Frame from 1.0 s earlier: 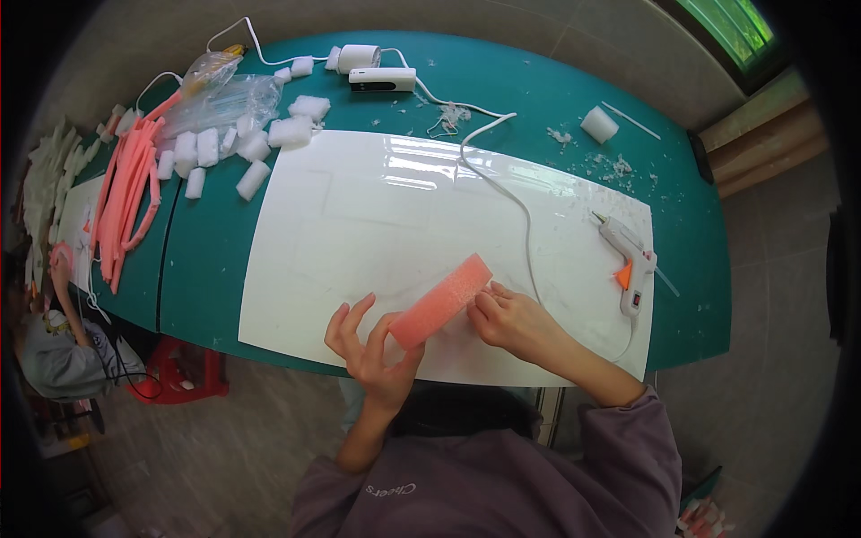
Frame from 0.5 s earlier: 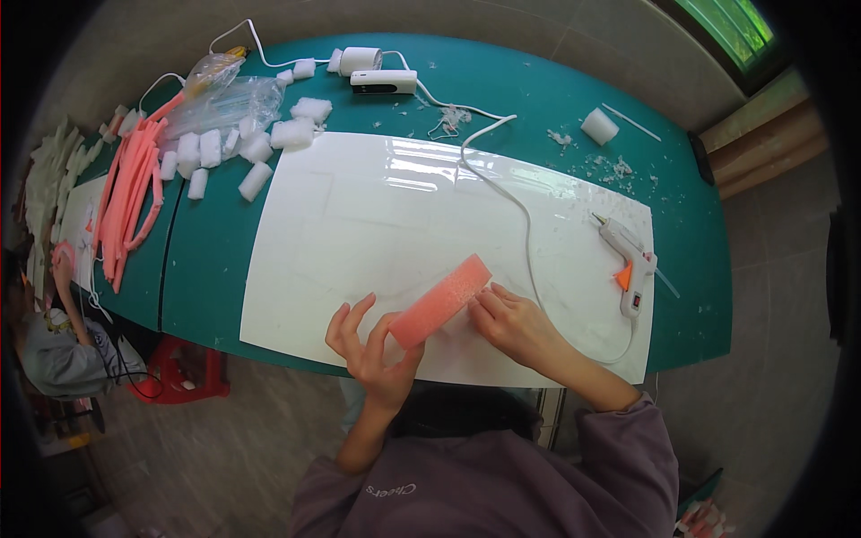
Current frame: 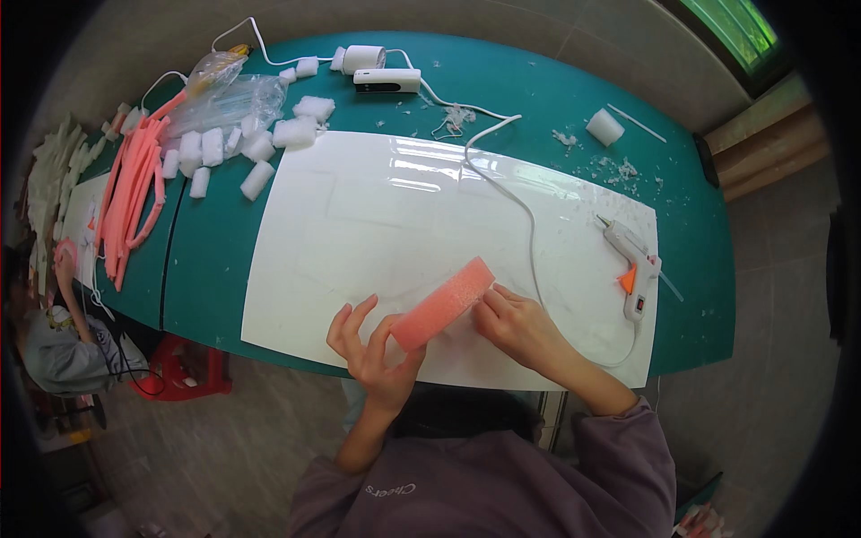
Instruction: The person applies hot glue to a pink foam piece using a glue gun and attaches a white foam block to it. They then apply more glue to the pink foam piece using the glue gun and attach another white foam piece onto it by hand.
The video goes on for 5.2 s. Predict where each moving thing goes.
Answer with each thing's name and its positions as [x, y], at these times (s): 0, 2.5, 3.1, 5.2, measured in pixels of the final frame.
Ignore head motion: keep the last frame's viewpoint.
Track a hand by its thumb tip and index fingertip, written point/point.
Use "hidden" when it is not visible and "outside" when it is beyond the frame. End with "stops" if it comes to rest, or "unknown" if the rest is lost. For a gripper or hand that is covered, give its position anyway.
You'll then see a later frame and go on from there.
right hand: [492, 319]/[489, 317] [504, 284]/[503, 278] [549, 267]/[551, 257] [498, 248]/[504, 246]

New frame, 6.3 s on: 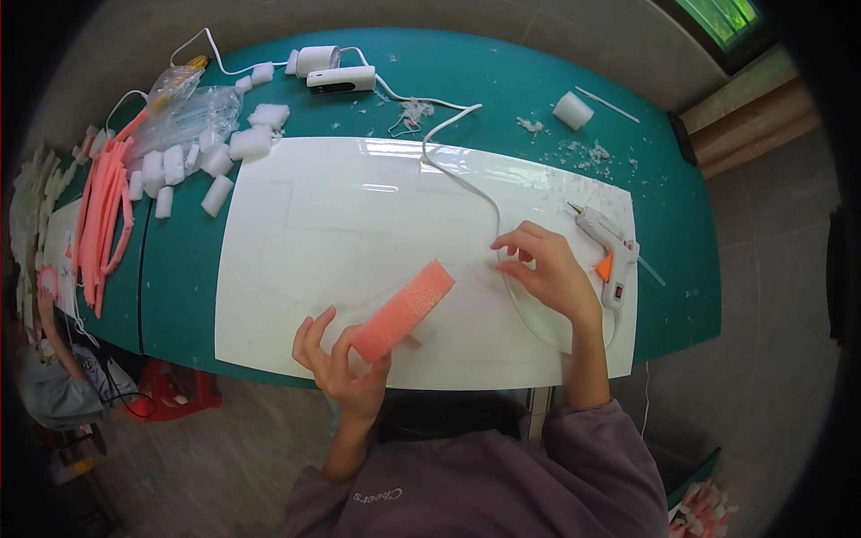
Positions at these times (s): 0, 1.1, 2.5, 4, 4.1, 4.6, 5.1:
right hand: [505, 267]/[504, 255] [502, 261]/[501, 238] [498, 261]/[505, 256] [525, 249]/[517, 231] [522, 253]/[515, 234] [518, 247]/[514, 241] [516, 245]/[512, 238]

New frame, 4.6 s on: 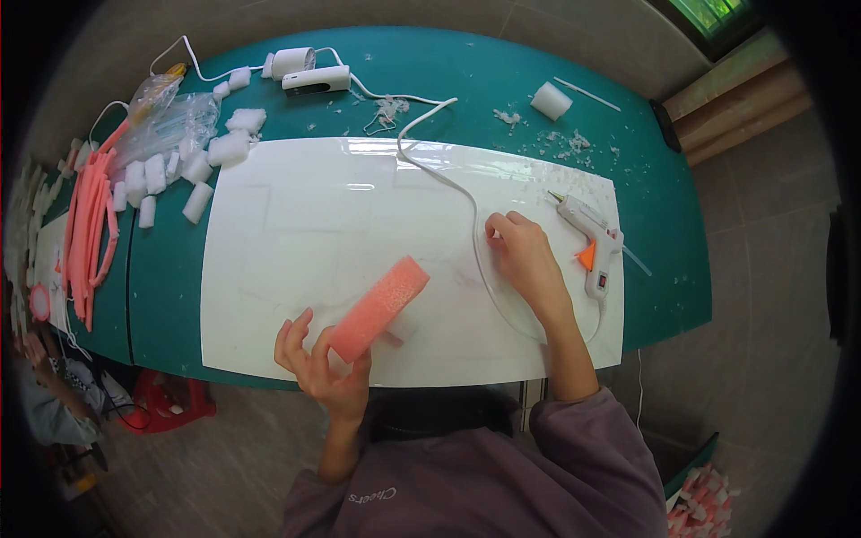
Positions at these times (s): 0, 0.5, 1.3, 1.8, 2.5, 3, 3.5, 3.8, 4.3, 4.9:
right hand: [499, 240]/[495, 234] [497, 238]/[493, 231] [500, 251]/[497, 251] [496, 248]/[493, 251] [496, 249]/[500, 254] [497, 241]/[503, 248] [492, 240]/[504, 243] [492, 242]/[499, 240] stops

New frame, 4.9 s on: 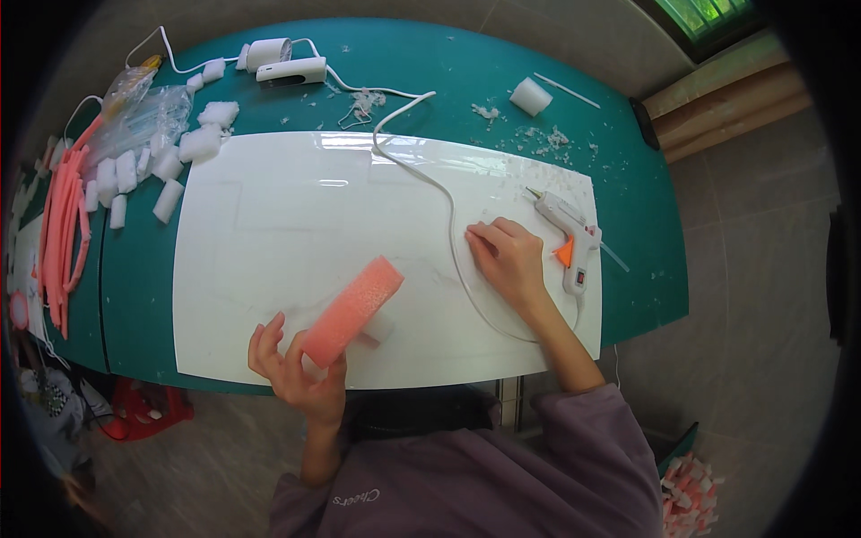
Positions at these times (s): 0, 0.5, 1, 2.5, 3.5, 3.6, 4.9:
right hand: [473, 236]/[476, 234] [489, 227]/[492, 214] [486, 227]/[488, 220] [489, 228]/[497, 227] [477, 237]/[476, 232] [480, 237]/[478, 234] [631, 237]/[635, 236]

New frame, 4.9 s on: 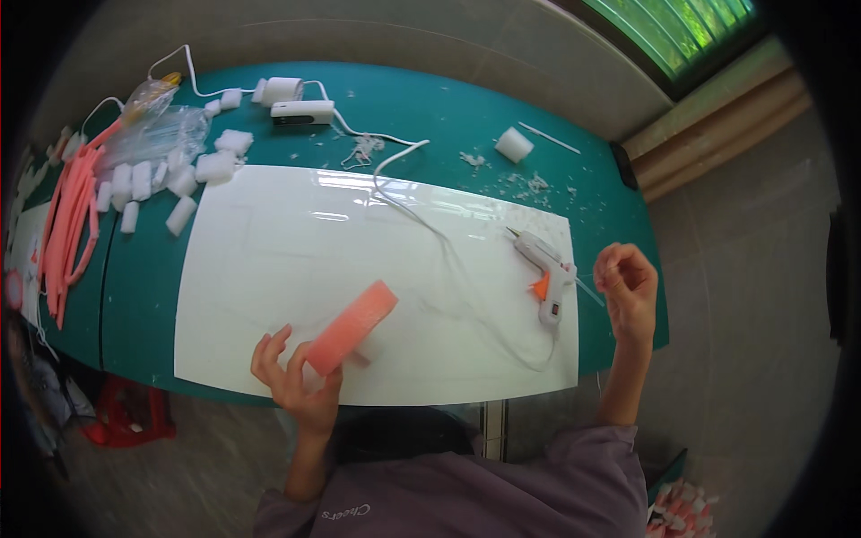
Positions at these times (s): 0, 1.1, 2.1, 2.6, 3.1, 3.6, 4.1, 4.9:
pink foam ring with white foam insert: [351, 327] [333, 332] [345, 331] [355, 326] [346, 337] [345, 340] [341, 344] [350, 336]
left hand: [338, 357]/[312, 347] [315, 356]/[290, 340] [328, 354]/[301, 344] [335, 354]/[309, 342] [380, 446]/[339, 403] [552, 351]/[580, 346] [463, 341]/[489, 304] [127, 342]/[129, 333]
right hand: [599, 268]/[603, 267] [681, 395]/[680, 396] [631, 199]/[627, 194] [466, 297]/[442, 253] [391, 318]/[358, 313] [372, 326]/[351, 319] [385, 325]/[370, 324] [383, 324]/[370, 312]

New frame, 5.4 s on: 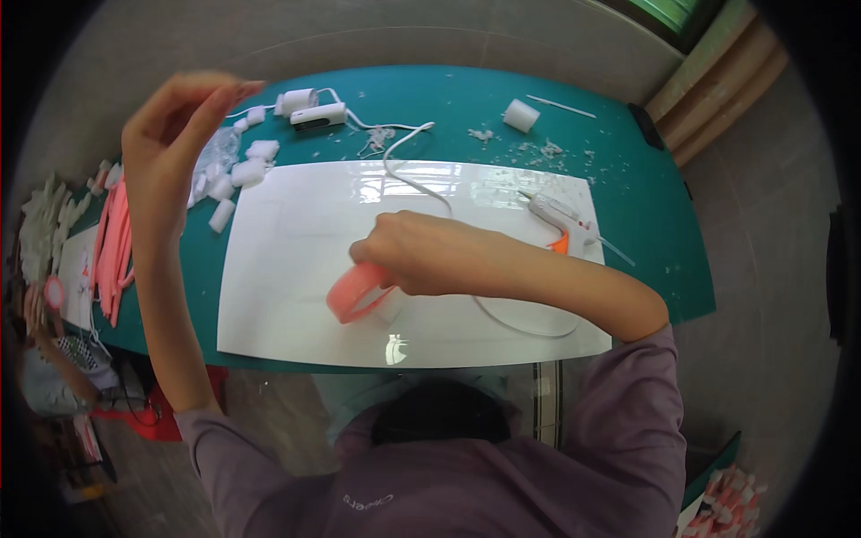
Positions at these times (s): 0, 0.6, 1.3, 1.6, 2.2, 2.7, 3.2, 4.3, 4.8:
pink foam ring with white foam insert: [362, 289] [357, 289] [377, 279] [375, 275] [376, 276] [374, 275] [372, 273] stops
left hand: [221, 107]/[229, 99] [487, 224]/[515, 220] [379, 315]/[386, 289] [370, 297]/[385, 286] [367, 294]/[392, 273] [369, 291]/[396, 261] [365, 296]/[387, 255] [360, 297]/[379, 247] [356, 296]/[370, 248]
right hand: [393, 274]/[381, 267] [384, 276]/[356, 263] [406, 261]/[374, 259] [451, 199]/[417, 209] [403, 297]/[394, 251] [412, 256]/[419, 252] [407, 288]/[414, 282] [659, 119]/[646, 108] [685, 141]/[665, 130]

